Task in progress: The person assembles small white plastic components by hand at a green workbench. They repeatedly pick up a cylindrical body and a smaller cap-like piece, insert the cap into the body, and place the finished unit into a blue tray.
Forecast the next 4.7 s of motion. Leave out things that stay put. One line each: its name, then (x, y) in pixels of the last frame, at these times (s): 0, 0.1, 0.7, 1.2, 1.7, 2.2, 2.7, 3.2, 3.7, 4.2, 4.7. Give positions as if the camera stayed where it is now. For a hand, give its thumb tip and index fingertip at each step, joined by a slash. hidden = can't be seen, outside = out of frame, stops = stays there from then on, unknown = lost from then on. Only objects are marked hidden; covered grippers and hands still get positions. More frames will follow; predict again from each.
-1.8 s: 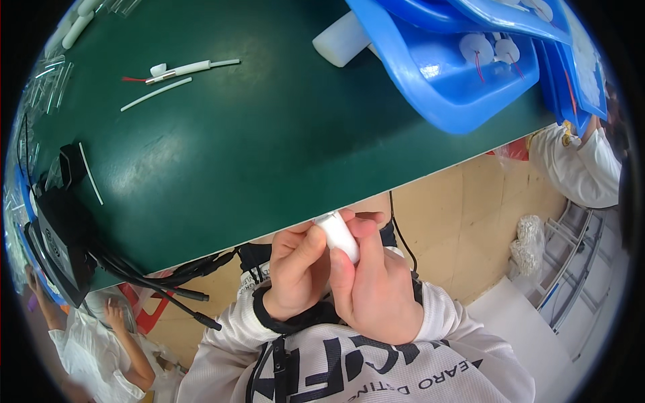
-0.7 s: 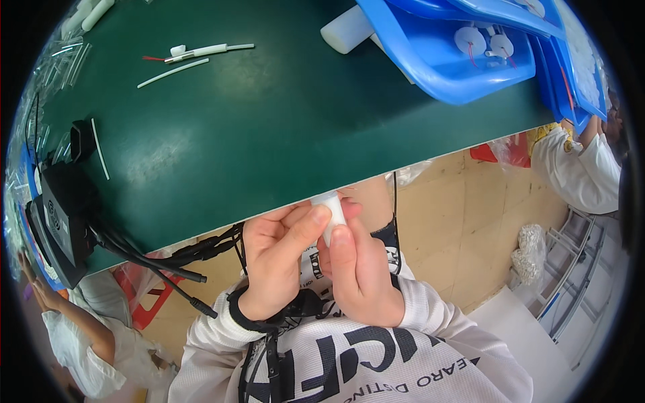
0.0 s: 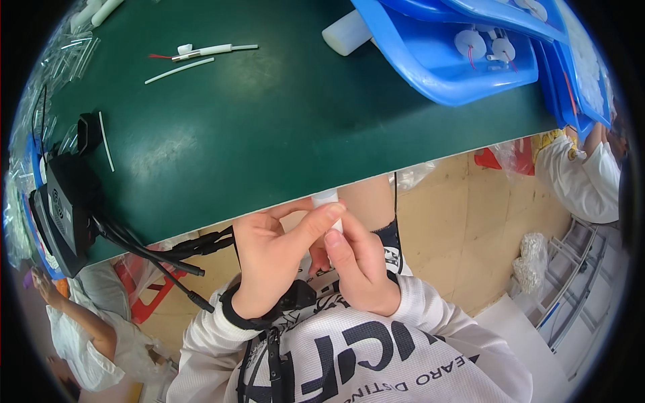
assembled white cartridge with cap: (328, 208) (328, 209) (328, 190) (357, 272) (358, 293) (364, 328) (419, 160) hidden hidden hidden hidden
left hand: (323, 213)/(325, 186) (322, 216)/(325, 190) (334, 197)/(321, 186) (344, 271)/(341, 278) (355, 294)/(363, 303) (347, 323)/(318, 339) (363, 282)/(373, 241) (144, 2)/outside outside outside unknown
right hand: (333, 235)/(309, 212) (336, 237)/(310, 209) (334, 213)/(294, 208) (371, 282)/(380, 248) (376, 303)/(389, 273) (381, 331)/(407, 321) (437, 168)/(445, 146) (417, 113)/(431, 110) (466, 160)/(466, 152) unknown

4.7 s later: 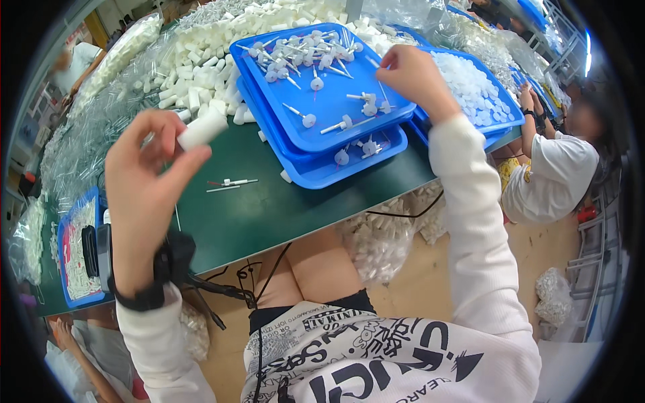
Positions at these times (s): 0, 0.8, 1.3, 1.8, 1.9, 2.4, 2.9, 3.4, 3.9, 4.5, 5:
white foam cylinder: (203, 129) (303, 275) (310, 284) (297, 281) (296, 282) (305, 292) (312, 289) (323, 300) (322, 292) stops
round cap with stem and red wires: (379, 66) (370, 271) (360, 276) (355, 281) (352, 281) (354, 283) (352, 267) (359, 287) (354, 271) (351, 275) (352, 285)
clear plastic tube: hidden hidden hidden hidden hidden (256, 297) (261, 306) (270, 308) (279, 310) stops
left hand: (199, 152)/(169, 150) (290, 283)/(262, 287) (307, 293)/(282, 294) (293, 292)/(262, 289) (294, 292)/(261, 286) (306, 303)/(267, 296) (315, 301)/(278, 301) (323, 313)/(290, 306) (326, 304)/(291, 303) (330, 306)/(297, 303) (326, 307)/(292, 305)
right hand: (383, 72)/(387, 67) (374, 279)/(358, 267) (361, 287)/(353, 267) (357, 285)/(350, 274) (356, 290)/(348, 277) (351, 295)/(361, 277) (350, 278)/(359, 259) (363, 302)/(368, 265) (343, 285)/(363, 261) (347, 287)/(368, 270) (345, 296)/(358, 280)

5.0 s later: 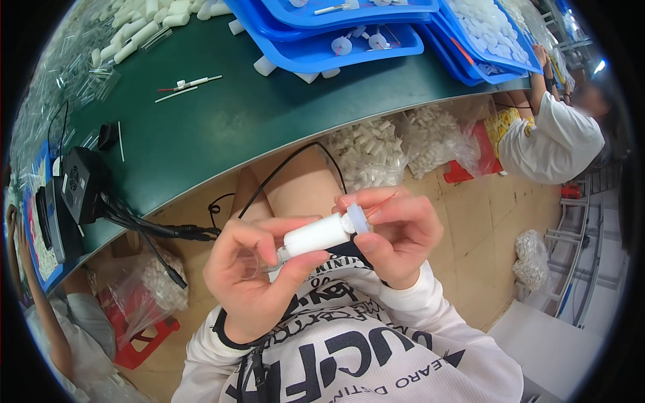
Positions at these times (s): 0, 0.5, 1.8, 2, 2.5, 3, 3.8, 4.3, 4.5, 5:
white foam cylinder: (316, 236) (318, 240) (325, 215) (325, 218) (312, 214) (297, 219) (287, 211) (285, 211) (288, 202) (283, 196)
round cap with stem and red wires: (357, 220) (362, 230) (365, 209) (365, 212) (341, 208) (327, 209) (303, 195) (305, 203) (297, 190) (275, 178)
clear plastic tube: (251, 265) (247, 264) (280, 228) (282, 228) (299, 217) (285, 223) (285, 212) (283, 213) (288, 202) (283, 198)
left hand: (319, 254)/(268, 254) (323, 255)/(272, 259) (306, 237)/(296, 200) (313, 240)/(294, 212) (298, 232)/(295, 198) (303, 232)/(287, 202) (273, 197)/(291, 209) (292, 220)/(303, 209) (285, 197)/(299, 186) (263, 183)/(282, 166)
right hand: (345, 237)/(367, 213) (355, 257)/(354, 185) (337, 225)/(335, 200) (334, 230)/(336, 204) (338, 213)/(336, 177) (330, 222)/(326, 197) (326, 204)/(314, 157) (311, 215)/(299, 186) (305, 195)/(297, 152) (284, 214)/(285, 220)

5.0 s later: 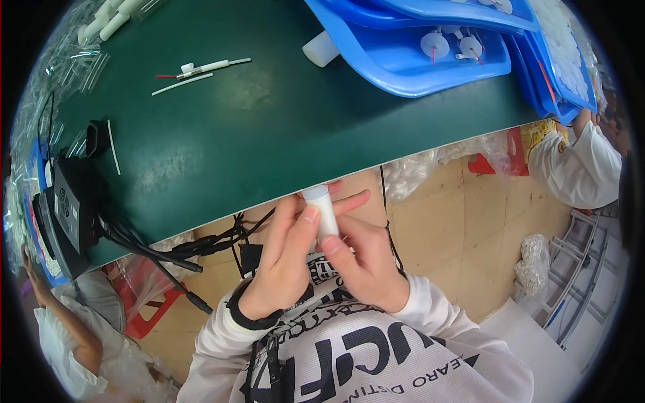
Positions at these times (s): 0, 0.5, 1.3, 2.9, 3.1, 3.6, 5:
white foam cylinder: (324, 217) (328, 213) (322, 216) (315, 214) (315, 216) (320, 212) (333, 248)
round cap with stem and red wires: (315, 192) hidden hidden hidden hidden (313, 190) (352, 235)
clear plastic tube: (324, 219) (329, 215) (323, 218) (316, 216) (315, 218) (321, 215) (331, 250)
left hand: (304, 207)/(325, 176) (307, 206)/(338, 182) (306, 211)/(324, 185) (301, 209)/(325, 193) (302, 208)/(323, 198) (310, 209)/(323, 197) (348, 254)/(330, 217)
right hand: (324, 239)/(322, 238) (329, 227)/(313, 237) (325, 228)/(299, 245) (323, 227)/(307, 262) (325, 224)/(307, 271) (339, 208)/(307, 241) (409, 243)/(412, 200)

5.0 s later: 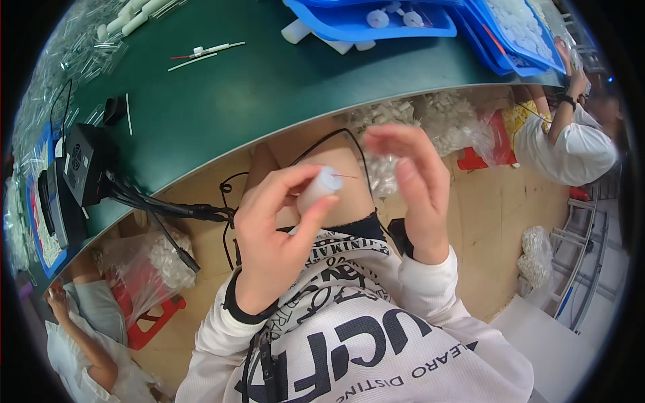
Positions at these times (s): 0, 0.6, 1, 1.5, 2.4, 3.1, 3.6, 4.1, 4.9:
white foam cylinder: (314, 194) (350, 205) hidden hidden hidden hidden hidden hidden hidden
round cap with stem and red wires: (331, 180) (380, 198) hidden hidden hidden hidden hidden hidden hidden
clear plastic tube: (312, 196) (346, 206) hidden hidden hidden hidden hidden hidden hidden
white foam cylinder: hidden hidden hidden hidden hidden (218, 225) (231, 169) (281, 153) (323, 179)
round cap with stem and red wires: hidden hidden hidden hidden hidden hidden hidden (431, 101) (426, 132)
clear plastic tube: hidden hidden hidden (109, 59) hidden hidden hidden (206, 209) (246, 232)
left hand: (330, 201)/(309, 163) (338, 219)/(324, 211) (312, 283)/(312, 236) (103, 70)/(99, 59) unknown
right hand: (379, 169)/(376, 136) (364, 215)/(364, 186) (408, 124)/(407, 113) (399, 114)/(408, 111) outside outside outside (406, 126)/(397, 26) (417, 153)/(380, 69)

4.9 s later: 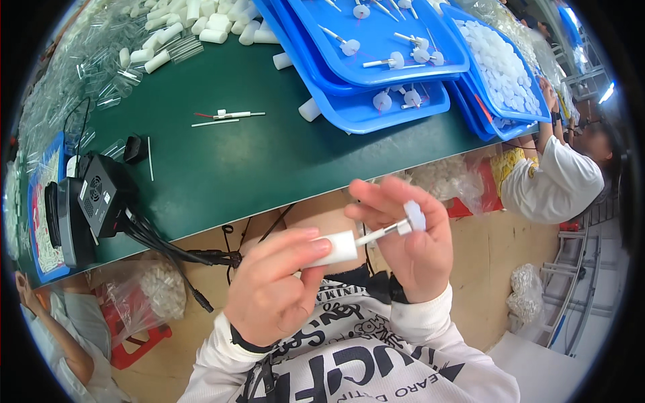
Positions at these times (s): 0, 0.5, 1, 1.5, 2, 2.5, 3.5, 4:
white foam cylinder: (331, 249) (327, 248) (325, 250) (329, 247) (330, 255) (342, 243) (352, 249) (354, 252)
round cap with stem and red wires: (413, 217) (391, 219) (361, 241) (365, 233) (367, 250) (371, 241) (387, 241) (382, 244)
clear plastic tube: (267, 287) (283, 296) (272, 285) (276, 284) (274, 275) (293, 257) (313, 260) (316, 260)
left hand: (322, 259)/(298, 282) (328, 256)/(295, 272) (328, 261)/(290, 266) (330, 258)/(294, 266) (329, 268)/(291, 266) (324, 255)/(305, 248) (327, 269)/(329, 230) (329, 272)/(335, 236)
right hand: (405, 236)/(382, 158) (376, 238)/(378, 186) (356, 260)/(351, 216) (377, 238)/(367, 233) (371, 260)/(376, 238) (361, 254)/(361, 229) (374, 250)/(362, 232) (369, 258)/(354, 237)

